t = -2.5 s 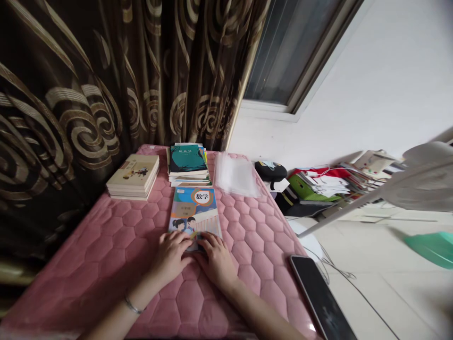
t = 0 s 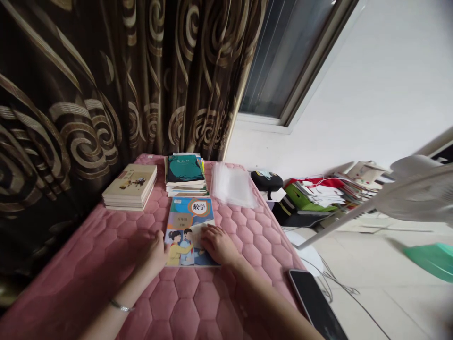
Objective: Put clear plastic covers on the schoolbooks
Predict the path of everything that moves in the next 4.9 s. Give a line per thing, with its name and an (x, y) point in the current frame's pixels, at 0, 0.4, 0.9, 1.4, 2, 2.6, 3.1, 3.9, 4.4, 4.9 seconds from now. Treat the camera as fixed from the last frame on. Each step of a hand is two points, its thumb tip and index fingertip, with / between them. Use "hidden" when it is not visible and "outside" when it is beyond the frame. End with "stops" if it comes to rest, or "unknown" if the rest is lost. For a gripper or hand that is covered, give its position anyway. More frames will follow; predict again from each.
right hand: (203, 240)/(199, 240) (196, 206)/(196, 201) (220, 226)/(219, 228) (225, 228)/(224, 229) (225, 229)/(221, 227) (212, 236)/(210, 232) (206, 243)/(205, 236) (231, 242)/(221, 237) (197, 244)/(199, 231) (225, 242)/(223, 237)

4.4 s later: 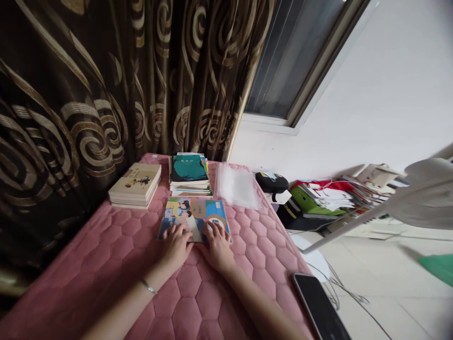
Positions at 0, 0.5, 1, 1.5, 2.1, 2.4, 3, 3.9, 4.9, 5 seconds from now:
blue math textbook: (195, 219) (195, 219) (195, 219) (193, 218) (196, 229) stops
left hand: (189, 243)/(192, 238) (161, 239)/(166, 236) (156, 238)/(164, 236) (188, 240)/(191, 238) (176, 242)/(181, 239) (171, 221)/(178, 221) (171, 219)/(178, 219) (191, 253)/(196, 252) (165, 259)/(170, 256) (164, 260)/(170, 256)
right hand: (200, 243)/(202, 230) (228, 242)/(226, 237) (233, 242)/(227, 238) (203, 212)/(199, 206) (210, 210)/(208, 209) (220, 230)/(213, 217) (218, 225)/(212, 216) (200, 259)/(196, 249) (225, 262)/(217, 255) (225, 261)/(218, 255)

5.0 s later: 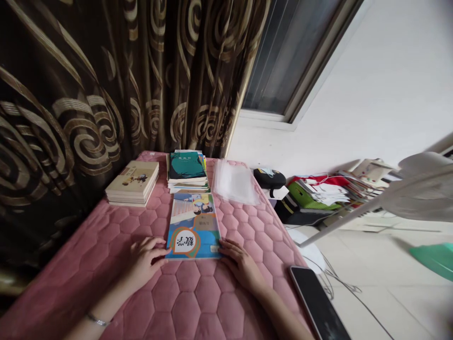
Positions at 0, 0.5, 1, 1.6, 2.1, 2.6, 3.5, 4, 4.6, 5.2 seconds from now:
blue math textbook: (194, 223) (194, 223) (194, 223) (194, 223) (194, 223) (193, 223) (186, 239) (198, 220) stops
left hand: (163, 257)/(169, 253) (189, 256)/(194, 254) (165, 258)/(169, 254) (180, 260)/(183, 253) (172, 257)/(177, 254) (179, 257)/(188, 251) (146, 261)/(161, 251) (166, 217)/(170, 212) (169, 222)/(175, 219) (189, 241)/(193, 243)
right hand: (223, 257)/(216, 251) (196, 261)/(197, 249) (220, 258)/(213, 250) (207, 260)/(207, 249) (216, 257)/(212, 250) (214, 245)/(211, 246) (211, 212)/(215, 213) (227, 222)/(229, 226) (226, 220)/(228, 223) (203, 241)/(201, 242)

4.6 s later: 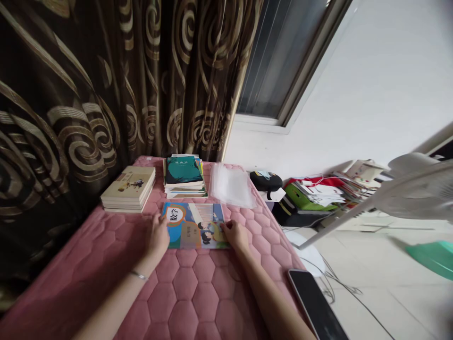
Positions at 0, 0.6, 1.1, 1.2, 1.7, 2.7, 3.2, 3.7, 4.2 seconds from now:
blue math textbook: (194, 226) (192, 226) (192, 226) (192, 226) (192, 226) (192, 226) (191, 225) (192, 226) (194, 237)
left hand: (166, 228)/(172, 225) (187, 248)/(191, 249) (156, 246)/(160, 249) (154, 246)/(161, 249) (181, 250)/(186, 247) (153, 248)/(168, 247) (166, 250)/(176, 249) (195, 247)/(199, 247) (168, 238)/(174, 240)
right hand: (224, 224)/(225, 227) (200, 247)/(199, 248) (229, 247)/(224, 247) (230, 247)/(224, 247) (203, 252)/(203, 248) (232, 247)/(228, 250) (218, 235)/(217, 238) (195, 207)/(197, 203) unknown

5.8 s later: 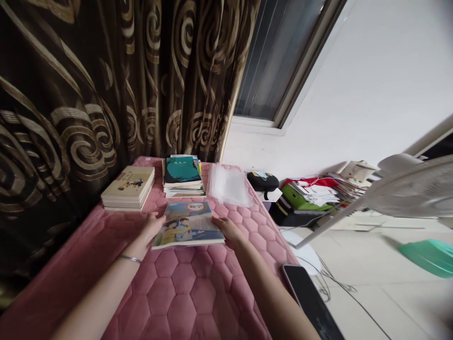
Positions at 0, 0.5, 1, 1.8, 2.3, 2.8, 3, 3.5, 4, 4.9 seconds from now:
blue math textbook: (188, 224) (191, 205) (194, 206) (194, 205) (152, 255) (78, 273) (76, 266) (69, 264) (77, 261) (76, 259)
left hand: (165, 215)/(161, 213) (175, 209)/(172, 209) (174, 212)/(172, 213) (173, 213)/(172, 216) (142, 242)/(139, 248) (61, 268)/(61, 270) (55, 263)/(57, 261) unknown
right hand: (211, 215)/(210, 228) (217, 209)/(216, 215) (217, 213)/(214, 213) (215, 213)/(214, 214) (184, 242)/(187, 249) (111, 261)/(118, 267) (114, 259)/(116, 255) (113, 261)/(117, 242) (113, 257)/(114, 244) (115, 274)/(115, 257)

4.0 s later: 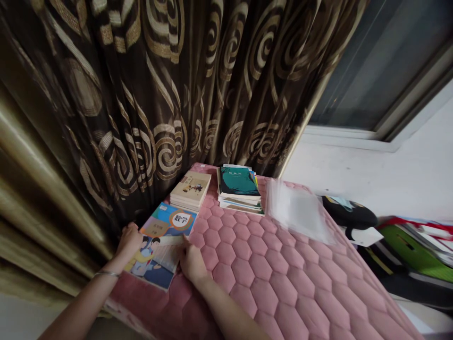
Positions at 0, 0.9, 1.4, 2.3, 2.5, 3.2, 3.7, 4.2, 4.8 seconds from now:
blue math textbook: (161, 243) (162, 241) (184, 229) stops
clear plastic book cover: hidden hidden hidden (298, 206) (298, 205) (286, 279) (279, 280) (284, 275) (259, 268)
left hand: (136, 234)/(137, 229) (169, 240)/(165, 225) (231, 242)/(233, 234) (231, 244)/(234, 237) (231, 244)/(234, 236) (231, 239)/(234, 234) (238, 249)/(235, 235) (238, 242)/(236, 238) (230, 248)/(226, 234)
right hand: (178, 248)/(178, 236) (179, 264)/(179, 248) (267, 261)/(259, 249) (285, 209)/(285, 203) (289, 210)/(287, 206) (273, 308)/(259, 285) (308, 258)/(312, 261) (307, 251)/(297, 255) (265, 257)/(257, 253)

